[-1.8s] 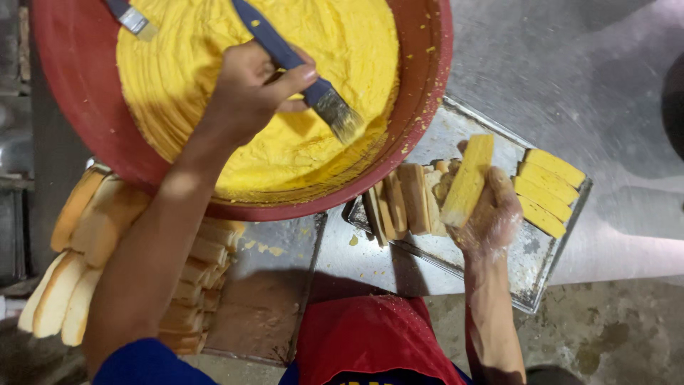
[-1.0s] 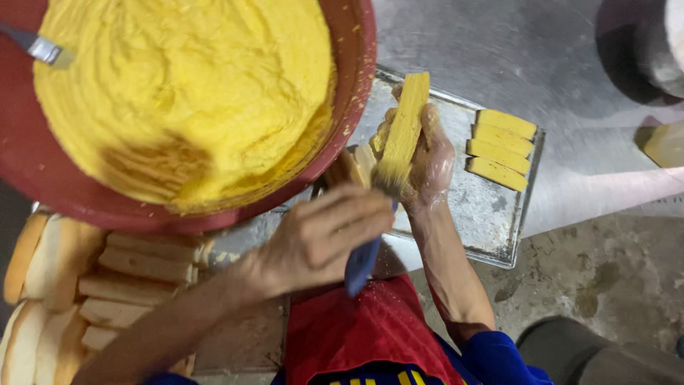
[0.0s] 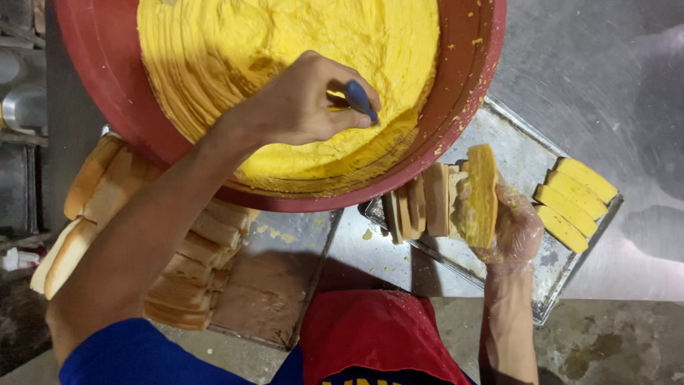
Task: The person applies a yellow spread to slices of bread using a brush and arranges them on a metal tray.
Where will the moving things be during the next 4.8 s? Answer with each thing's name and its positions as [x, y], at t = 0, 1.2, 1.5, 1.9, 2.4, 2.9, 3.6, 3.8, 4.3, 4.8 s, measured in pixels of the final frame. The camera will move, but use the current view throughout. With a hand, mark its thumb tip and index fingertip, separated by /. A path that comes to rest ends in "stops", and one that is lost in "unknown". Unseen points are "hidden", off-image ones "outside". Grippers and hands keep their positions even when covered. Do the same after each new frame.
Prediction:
blue-handled brush: [361, 103] [429, 177] [443, 151] [435, 171] [488, 89] [455, 72] [348, 93] [344, 75] [458, 268] [497, 139]
narrow bread slice: [481, 197] [457, 166] [454, 164] [471, 154] [467, 181] [461, 177] [490, 201] [494, 195] [473, 179] [482, 183]
left hand: [369, 125]/[376, 111] [450, 201]/[455, 184] [451, 179]/[457, 174] [444, 198]/[450, 193] [496, 130]/[498, 121] [475, 89]/[478, 79] [347, 115]/[334, 115] [359, 90]/[357, 80] [472, 248]/[483, 244] [498, 162]/[497, 151]
right hand: [503, 194]/[478, 164] [489, 154]/[462, 127] [490, 155]/[464, 125] [511, 139]/[476, 111] [504, 164]/[474, 146] [493, 161]/[456, 145] [509, 187]/[481, 159] [536, 180]/[498, 149] [531, 163]/[482, 138] [548, 162]/[479, 133]

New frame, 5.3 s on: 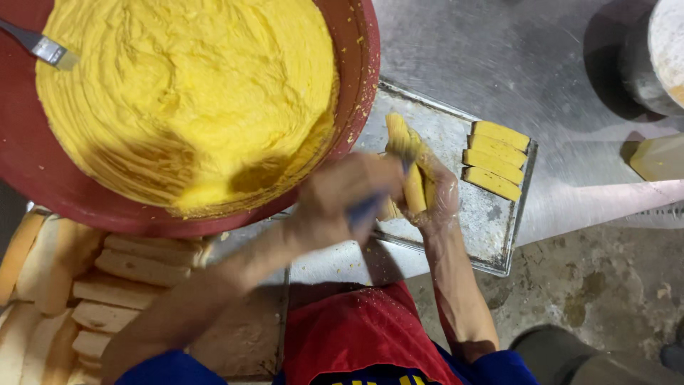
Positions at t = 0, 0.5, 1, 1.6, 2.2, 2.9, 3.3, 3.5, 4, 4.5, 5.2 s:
blue-handled brush: [379, 192] [396, 236] [432, 158] [408, 188] [370, 196] [345, 193] [309, 200] [277, 198] [223, 197] [218, 185] [268, 114]
narrow bread slice: [407, 163] [434, 159] [468, 178] [514, 191] [502, 198] stops
narrow bread slice: hidden hidden hidden [411, 155] [411, 155] [411, 155] [411, 155] [411, 155] [411, 155] [423, 152] [459, 170]
left hand: [396, 187]/[406, 180] [412, 229]/[417, 218] [446, 177]/[446, 171] [417, 192]/[417, 184] [380, 198]/[375, 189] [358, 195]/[356, 184] [324, 198]/[317, 188] [292, 195]/[286, 192] [228, 191]/[228, 184] [229, 177]/[219, 193] [287, 126]/[278, 117]
right hand: [421, 146]/[400, 125] [448, 145]/[427, 134] [470, 170]/[464, 146] [483, 191]/[527, 170] [476, 200]/[539, 175] [467, 195]/[537, 172] [464, 182]/[483, 168] [389, 189]/[405, 156] [423, 159]/[421, 145] [424, 159]/[428, 142] [480, 151]/[463, 136]

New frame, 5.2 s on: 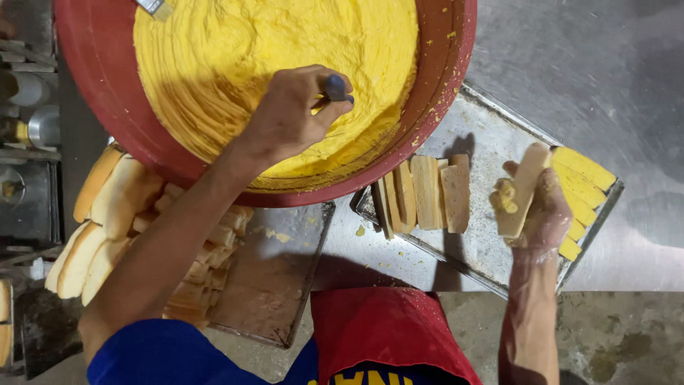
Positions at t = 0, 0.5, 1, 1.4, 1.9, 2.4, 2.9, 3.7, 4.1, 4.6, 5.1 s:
blue-handled brush: [336, 92] [326, 101] [471, 162] [489, 130] [495, 129] [409, 43] [329, 99] [455, 125] [486, 140] [484, 65] [341, 62]
narrow bread slice: [524, 190] [495, 194] [477, 175] [477, 182] [487, 169] [524, 186] [509, 200] [498, 156] [491, 165] [478, 181] [495, 210]
left hand: [352, 107]/[345, 97] [332, 97]/[329, 88] [478, 189]/[482, 183] [497, 169]/[505, 169] [527, 136]/[529, 128] [416, 43]/[413, 25] [335, 128]/[335, 121] [456, 167]/[459, 166] [505, 153]/[512, 145] [497, 94]/[492, 85] [352, 79]/[350, 67]
right hand: [554, 175]/[537, 154] [530, 174]/[496, 149] [513, 152]/[480, 132] [507, 160]/[478, 136] [523, 148]/[487, 132] [549, 179]/[526, 147] [544, 182]/[506, 165] [544, 140]/[505, 111] [531, 148]/[498, 128] [511, 162]/[469, 153] [518, 187]/[485, 167]

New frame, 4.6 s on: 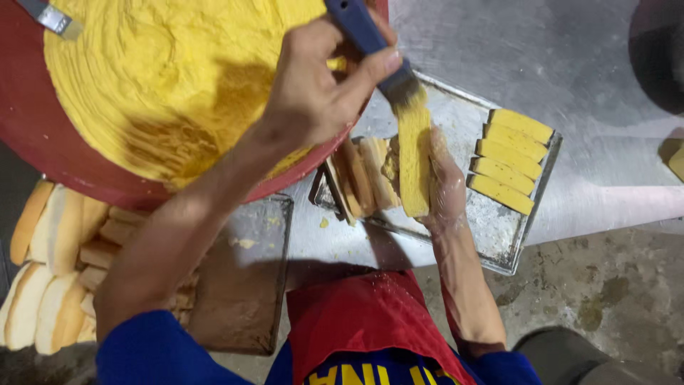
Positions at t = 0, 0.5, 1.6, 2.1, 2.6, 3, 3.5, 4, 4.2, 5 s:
blue-handled brush: [376, 48] [254, 68] [417, 183] [419, 189] [387, 84] [406, 205] [397, 202] [383, 238] [372, 145] [221, 71]
narrow bread slice: [415, 158] [440, 183] [426, 145] [451, 148] [423, 157] [440, 142] [431, 151] [410, 162] [414, 158] [419, 175]
left hand: [394, 73]/[389, 66] [268, 82]/[264, 71] [424, 188]/[434, 181] [433, 196]/[446, 181] [409, 103]/[414, 85] [416, 214]/[427, 202] [409, 189]/[415, 168] [403, 224]/[405, 224] [386, 160]/[388, 152] [241, 82]/[239, 83]
right hand: [440, 135]/[403, 134] [454, 157]/[423, 145] [453, 121]/[423, 107] [483, 120]/[448, 101] [452, 132]/[419, 119] [470, 125]/[438, 123] [461, 130]/[432, 119] [434, 133]/[401, 133] [442, 132]/[405, 126] [449, 146]/[417, 146]

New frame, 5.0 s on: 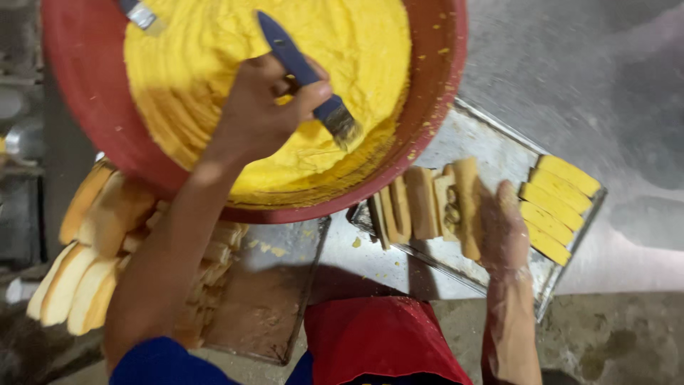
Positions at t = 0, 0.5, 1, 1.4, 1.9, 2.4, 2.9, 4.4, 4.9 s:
blue-handled brush: [308, 80] [462, 256] [498, 157] [519, 245] [528, 268] [573, 190] [541, 145] [440, 190] [426, 197]
narrow bread slice: [467, 207] [480, 203] [505, 220] [531, 221] [560, 217] [572, 231] [555, 246] [542, 263] [546, 257]
left hand: [325, 94]/[321, 93] [480, 256]/[486, 246] [509, 177]/[509, 166] [529, 248]/[545, 242] [550, 271]/[556, 271] [585, 211]/[583, 200] [557, 154]/[551, 152] [450, 194]/[449, 186] [439, 199]/[436, 190]
right hand: [508, 187]/[468, 178] [515, 171]/[456, 155] [515, 186]/[478, 165] [525, 195]/[494, 174] [559, 196]/[539, 185] [568, 206]/[541, 184] [549, 224]/[518, 198] [527, 264]/[552, 242] [533, 249]/[580, 241]

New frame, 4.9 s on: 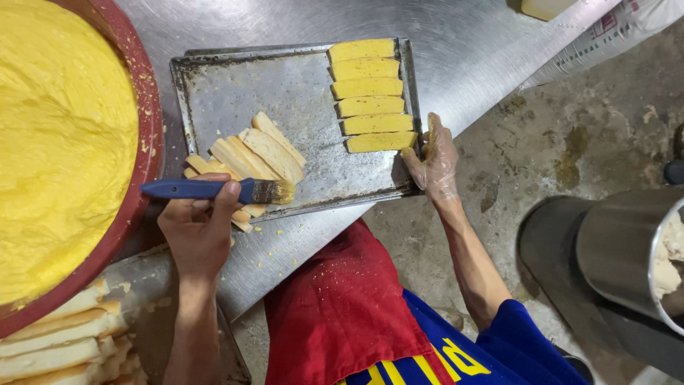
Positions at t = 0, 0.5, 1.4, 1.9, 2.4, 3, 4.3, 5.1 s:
blue-handled brush: [219, 190] [170, 201] [4, 227] outside [138, 226] [89, 126] [28, 236] [149, 180]
wide bread slice: [271, 155] [271, 155] [288, 150] [263, 152] [201, 162] [218, 159] [213, 151] [209, 164]
left hand: [231, 184]/[226, 176] [181, 195]/[173, 187] [23, 230]/[18, 217] [18, 209]/[22, 198] [155, 222]/[147, 214] [144, 159]/[157, 150] [48, 243]/[55, 228] [174, 195]/[186, 182]
right hand: [403, 146]/[430, 111] [334, 145]/[339, 116] [320, 116]/[295, 105] [304, 121]/[274, 114] [236, 123]/[201, 131] [250, 120]/[220, 126] [251, 108]/[212, 117] [241, 119]/[210, 133]

